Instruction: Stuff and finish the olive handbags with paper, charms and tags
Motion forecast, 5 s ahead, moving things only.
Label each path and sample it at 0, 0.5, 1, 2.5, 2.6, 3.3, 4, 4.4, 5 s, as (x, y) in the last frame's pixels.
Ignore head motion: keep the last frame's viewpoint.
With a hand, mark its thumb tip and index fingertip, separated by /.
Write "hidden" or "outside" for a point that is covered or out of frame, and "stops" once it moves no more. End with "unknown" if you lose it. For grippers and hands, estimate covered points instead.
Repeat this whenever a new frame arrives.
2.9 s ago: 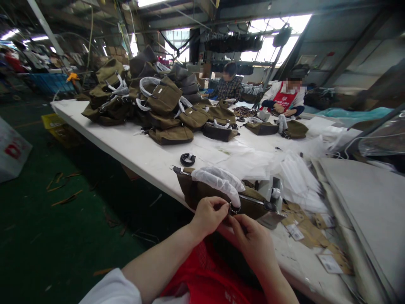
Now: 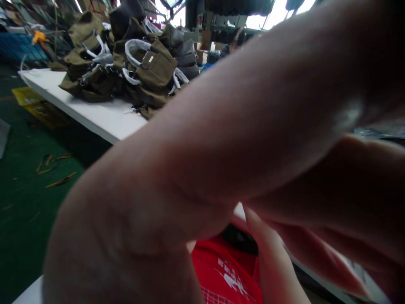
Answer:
olive handbag with wrapped handles: hidden (218, 191) hidden (225, 175) (223, 176) (221, 175) (218, 174) (217, 174) (217, 178)

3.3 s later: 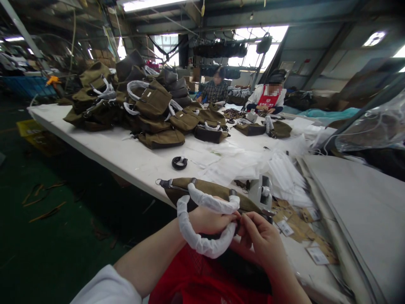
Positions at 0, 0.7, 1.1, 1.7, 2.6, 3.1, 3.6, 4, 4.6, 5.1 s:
olive handbag with wrapped handles: (212, 198) (210, 198) (209, 198) (206, 203) (214, 222) (240, 211) (225, 211) (226, 212) (221, 209) (179, 195)
brown charm with metal ring: hidden hidden hidden hidden (238, 244) (245, 235) (252, 227) (254, 227) (249, 224) (204, 197)
right hand: (242, 215)/(241, 227) (236, 215)/(243, 231) (236, 212)/(239, 225) (226, 214)/(229, 205) (231, 220)/(239, 218) (237, 230)/(233, 215) (293, 225)/(290, 219) (292, 251)/(293, 248) (291, 231)/(292, 236) (272, 190)/(269, 192)

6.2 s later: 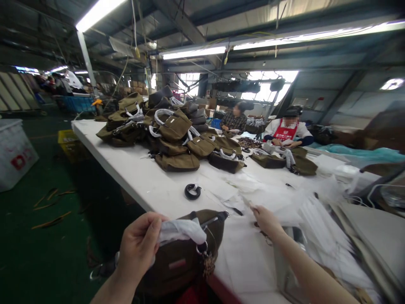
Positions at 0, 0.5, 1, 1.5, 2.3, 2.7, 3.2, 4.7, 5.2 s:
olive handbag with wrapped handles: (177, 258) (251, 273) (257, 294) outside outside outside outside (238, 243) (238, 245)
brown charm with metal ring: (207, 262) hidden hidden hidden outside outside outside (260, 257) (258, 264)
white paper strip: (248, 205) outside (261, 281) (291, 272) (290, 265) (295, 301) (299, 288) (268, 197) (249, 200)
left hand: (161, 215)/(164, 224) (243, 207)/(240, 218) (274, 246)/(269, 253) (293, 253)/(290, 263) (289, 250)/(274, 268) (291, 261)/(278, 279) (286, 272)/(281, 289) (270, 216)/(261, 211) (228, 225)/(221, 198)
right hand: (253, 208)/(251, 214) outside (262, 260)/(244, 250) outside (301, 263)/(296, 259) (305, 277)/(284, 265) (302, 268)/(293, 275) outside outside

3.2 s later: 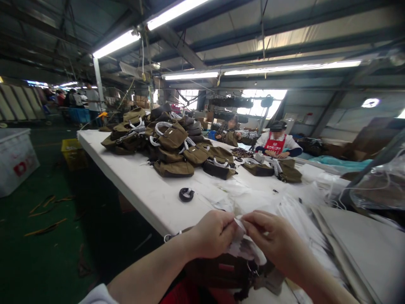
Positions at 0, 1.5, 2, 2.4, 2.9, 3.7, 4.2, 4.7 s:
olive handbag with wrapped handles: (225, 266) (214, 225) (214, 228) (212, 227) stops
brown charm with metal ring: (253, 279) (233, 241) (231, 246) stops
white paper strip: (239, 232) (235, 186) (223, 189) stops
left hand: (235, 227)/(231, 237) (235, 200)/(232, 199) (208, 212)/(202, 189) (198, 217)/(190, 195) (195, 236)/(196, 223) (214, 280)/(218, 272) (219, 284)/(222, 277) (212, 285)/(217, 282)
right hand: (243, 223)/(241, 231) (300, 290)/(296, 289) outside (306, 295)/(314, 297) (331, 297)/(327, 301) (328, 299)/outside outside (308, 298)/outside

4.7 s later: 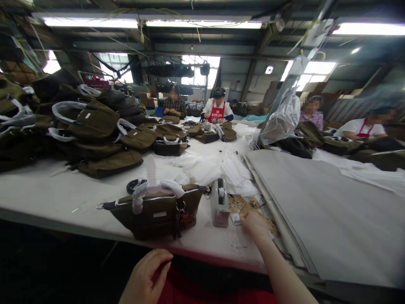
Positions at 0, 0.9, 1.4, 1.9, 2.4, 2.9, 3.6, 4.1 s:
brown hang tag with white label: (253, 220) (264, 237) (214, 270) outside (171, 286) (181, 268) (180, 274) (146, 257)
left hand: (167, 266)/(171, 260) (179, 276)/(181, 248) (182, 277)/(187, 257) (181, 277)/(188, 274) (178, 268)/(178, 261) (176, 259)/(177, 226) (177, 259)/(180, 260) (122, 228)/(126, 232)
right hand: (243, 218)/(244, 222) (255, 220)/(257, 221) unknown

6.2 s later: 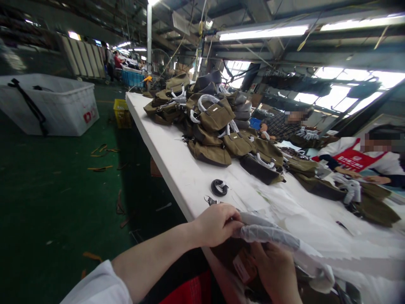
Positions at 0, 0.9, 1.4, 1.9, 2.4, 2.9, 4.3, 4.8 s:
white paper strip: (348, 269) (359, 262) (381, 267) (381, 267) (381, 267) (381, 267) (381, 267) hidden
brown hang tag with white label: (244, 266) (241, 268) (255, 273) (255, 272) (250, 266) (244, 260) (244, 260) hidden
left hand: (242, 225)/(241, 228) (242, 221)/(241, 227) (246, 254)/(241, 243) (262, 278)/(256, 258) (260, 277)/(267, 257) (247, 291)/(253, 276) unknown

